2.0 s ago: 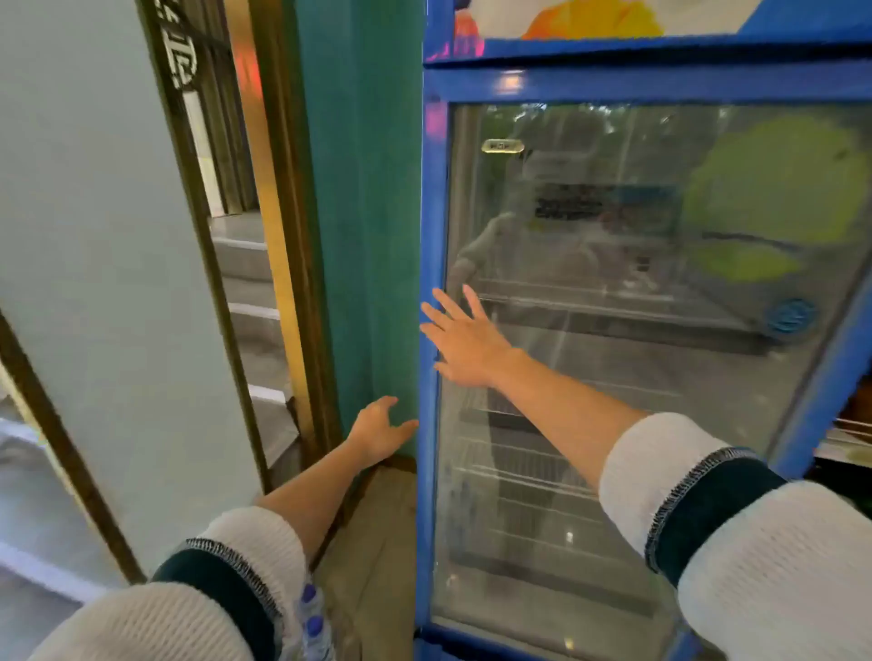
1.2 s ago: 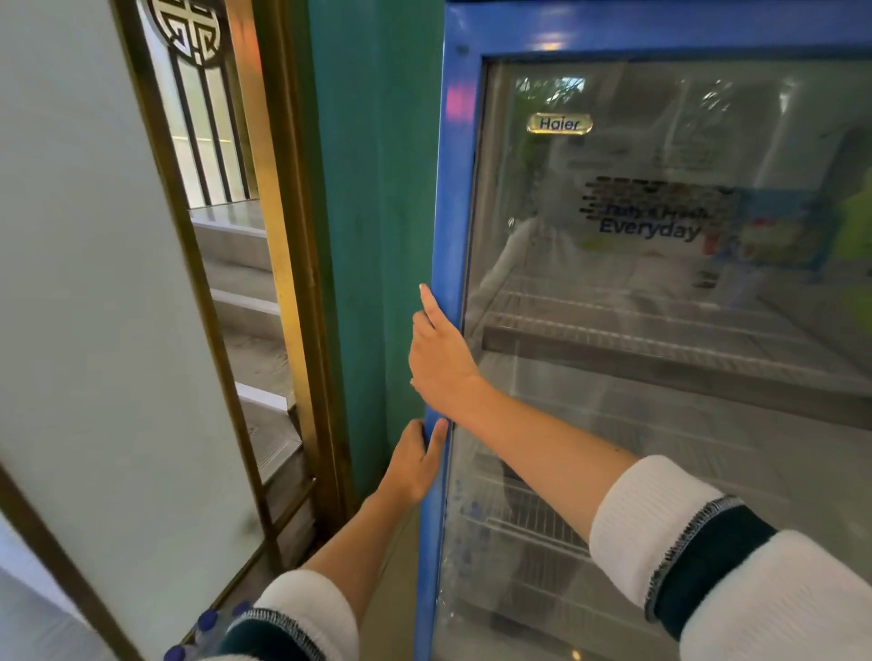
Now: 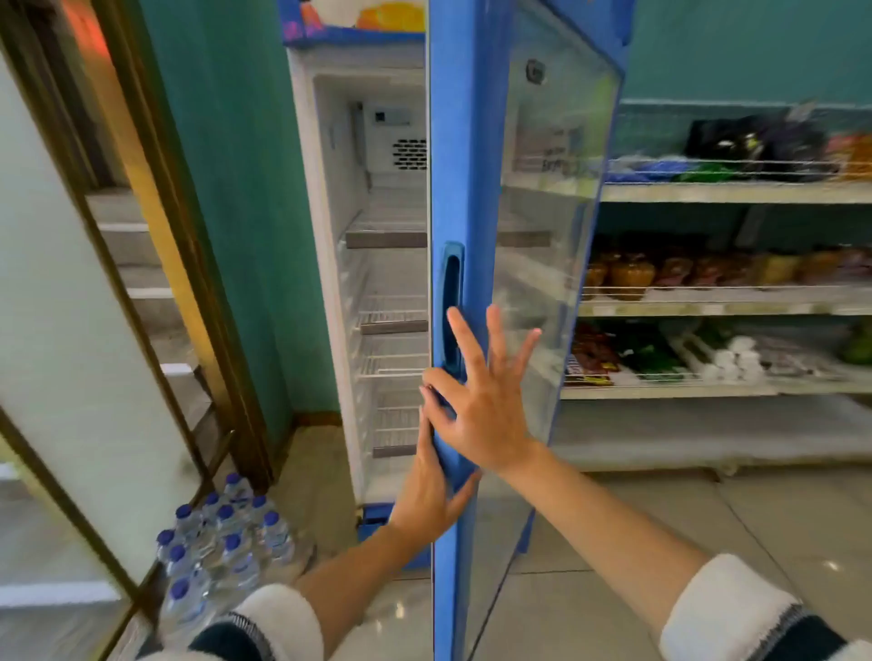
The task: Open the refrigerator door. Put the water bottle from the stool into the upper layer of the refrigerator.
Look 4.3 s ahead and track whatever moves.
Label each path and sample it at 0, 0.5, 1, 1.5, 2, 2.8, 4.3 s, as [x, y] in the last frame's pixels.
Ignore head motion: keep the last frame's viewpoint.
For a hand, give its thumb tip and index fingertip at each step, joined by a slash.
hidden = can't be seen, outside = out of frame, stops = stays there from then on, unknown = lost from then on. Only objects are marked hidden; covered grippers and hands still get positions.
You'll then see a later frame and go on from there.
blue-framed glass refrigerator door: [511, 334] [609, 359] [656, 343] [652, 332] [652, 332] hidden hidden
small blue-capped water bottle: [241, 562] [241, 562] [241, 562] [241, 562] [241, 562] [241, 562] [225, 468]
small blue-capped water bottle: [278, 537] [278, 537] [278, 537] [278, 537] [278, 537] [278, 537] [283, 445]
left hand: [484, 466]/[426, 399] [675, 547]/[624, 465] [810, 589]/[838, 487] [692, 526]/[691, 436] [344, 601]/[312, 505] [254, 575]/[206, 540] [241, 462]/[204, 459]
right hand: [430, 380]/[432, 381] [664, 383]/[749, 327] outside [772, 422]/[821, 359] [417, 487]/[415, 425] [302, 504]/[297, 471] [280, 451]/[279, 439]

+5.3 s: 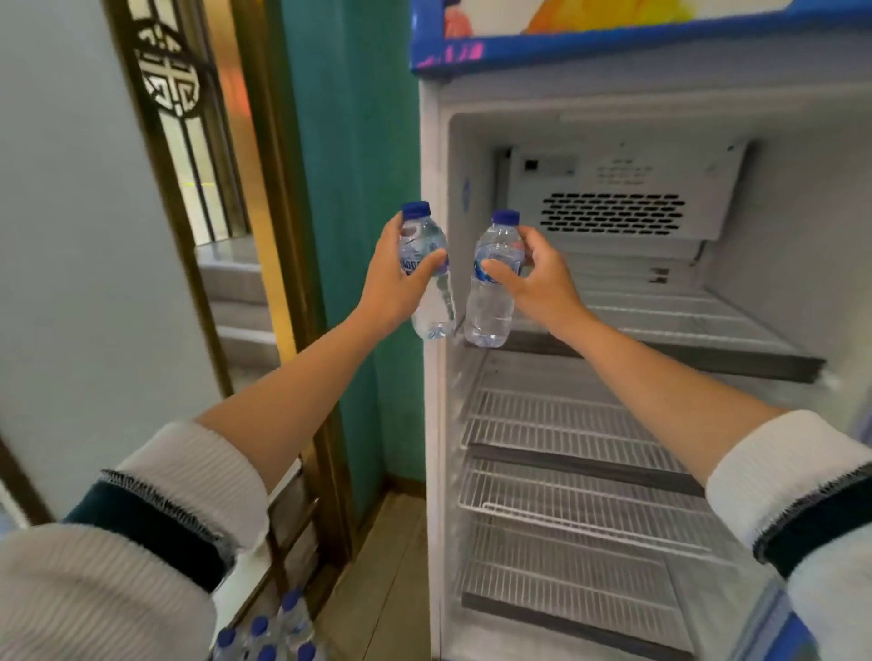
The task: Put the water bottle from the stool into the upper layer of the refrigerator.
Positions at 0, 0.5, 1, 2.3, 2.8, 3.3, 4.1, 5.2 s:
small blue-capped water bottle: [426, 270] [492, 257] [484, 277] [486, 280] [485, 271] stops
small blue-capped water bottle: [495, 279] [549, 253] [522, 266] [506, 269] [508, 252] stops
small blue-capped water bottle: outside outside outside outside outside outside outside [231, 647]
small blue-capped water bottle: [309, 656] [309, 656] [309, 656] [309, 656] [309, 656] [309, 656] [309, 656] [334, 571]
left hand: [444, 250]/[417, 215] [518, 240]/[481, 205] [506, 264]/[485, 237] [512, 310]/[473, 292] [397, 385]/[391, 369] outside/[195, 652] outside [250, 626]/[207, 625]
right hand: [487, 265]/[500, 238] [536, 241]/[547, 210] [513, 254]/[518, 235] [518, 302]/[521, 245] [445, 359]/[433, 327] [306, 571]/[297, 534] outside/[321, 635] [320, 580]/[334, 544]

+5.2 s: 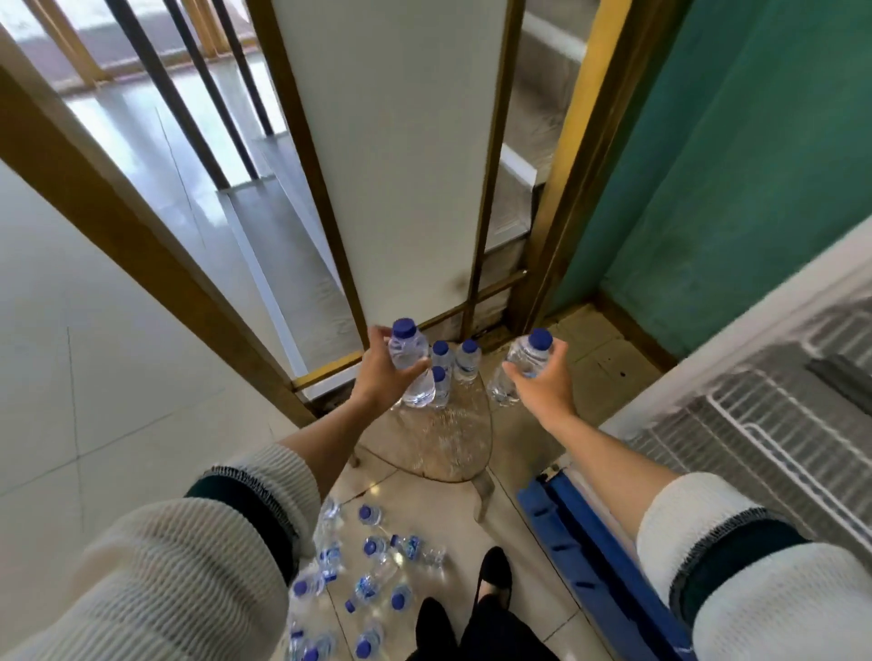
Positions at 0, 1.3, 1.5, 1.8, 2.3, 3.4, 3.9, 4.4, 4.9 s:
small blue-capped water bottle: [411, 363] hidden hidden hidden outside outside outside outside outside
small blue-capped water bottle: [520, 367] hidden hidden outside outside outside outside outside hidden

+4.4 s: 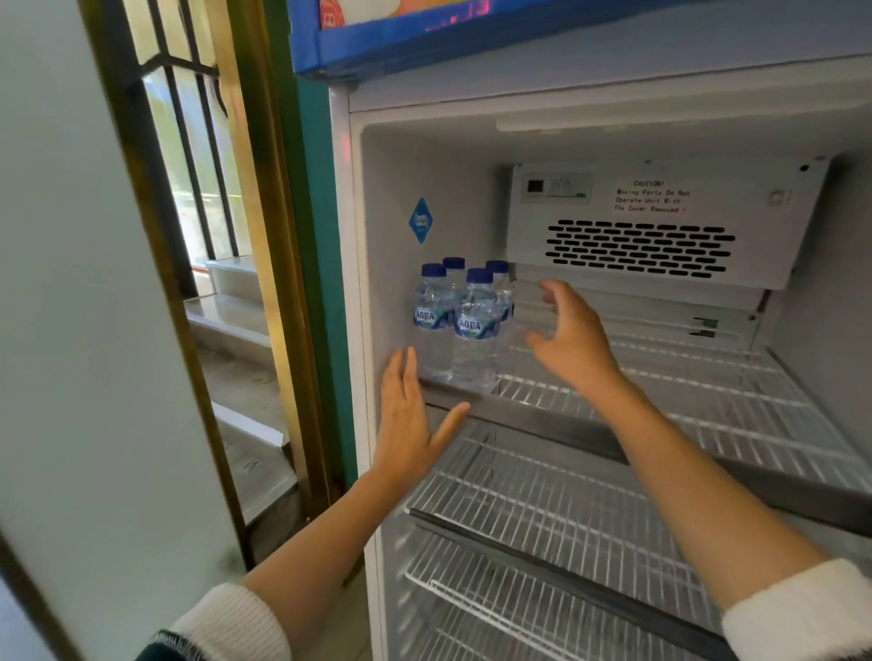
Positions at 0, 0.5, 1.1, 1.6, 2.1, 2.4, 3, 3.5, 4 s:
small blue-capped water bottle: hidden hidden outside outside outside outside outside [124, 520] [278, 334]
small blue-capped water bottle: hidden hidden outside outside outside outside [209, 636] [218, 530] [331, 366]
left hand: [467, 400]/[411, 345] [278, 553]/[252, 481] outside outside outside outside outside [156, 516]/[122, 496] [300, 326]/[272, 312]
right hand: [521, 332]/[540, 282] [296, 510]/[297, 466] outside outside outside outside [196, 646]/[229, 616] [221, 523]/[245, 498] [347, 354]/[375, 328]

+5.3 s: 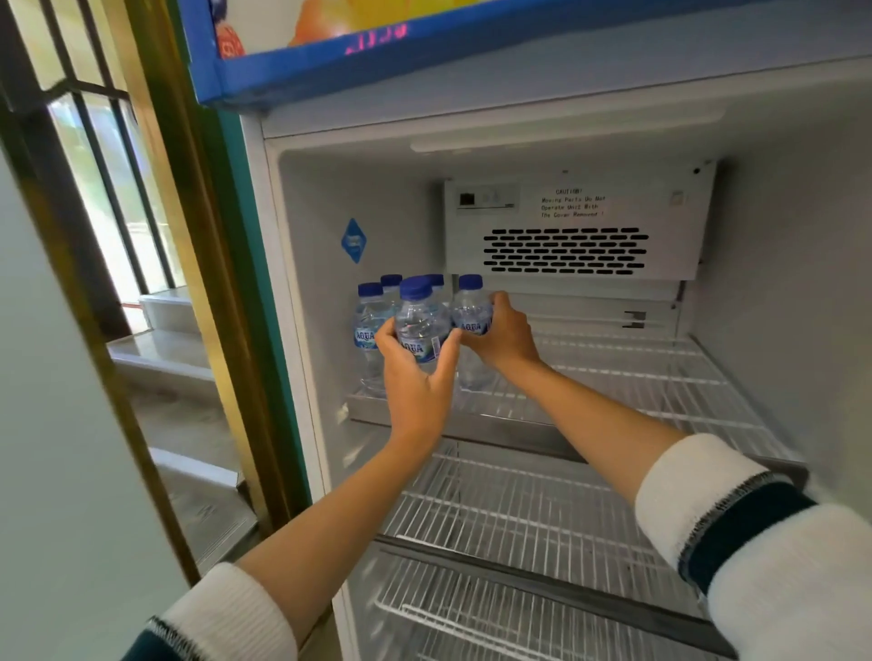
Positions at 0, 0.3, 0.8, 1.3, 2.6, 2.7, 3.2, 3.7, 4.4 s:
small blue-capped water bottle: [422, 338] [429, 336] [446, 329] [483, 340] [469, 338] stops
left hand: [460, 332]/[407, 313] [461, 332]/[397, 301] [463, 339]/[423, 291] [493, 353]/[460, 302] [321, 491]/[303, 438] [269, 518]/[251, 468] outside outside outside
right hand: [445, 328]/[482, 309] [455, 343]/[483, 314] [466, 357]/[498, 311] [501, 390]/[532, 348] [415, 427]/[415, 371] [340, 466]/[335, 416] outside/[143, 616] outside outside

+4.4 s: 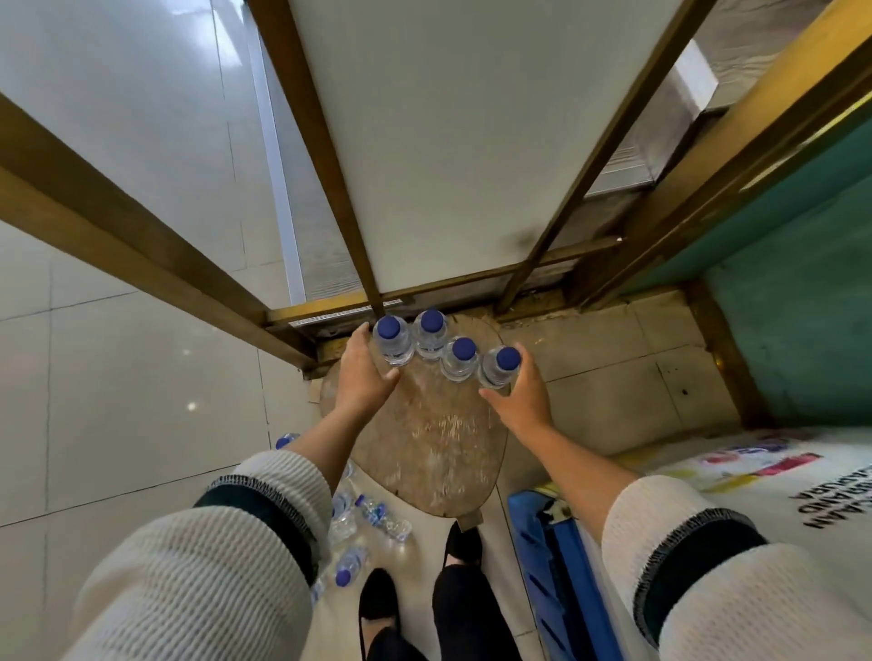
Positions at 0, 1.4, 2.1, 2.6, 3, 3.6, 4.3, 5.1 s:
small blue-capped water bottle: [394, 341] outside hidden hidden hidden hidden hidden hidden
left hand: [404, 366]/[368, 322] outside unknown

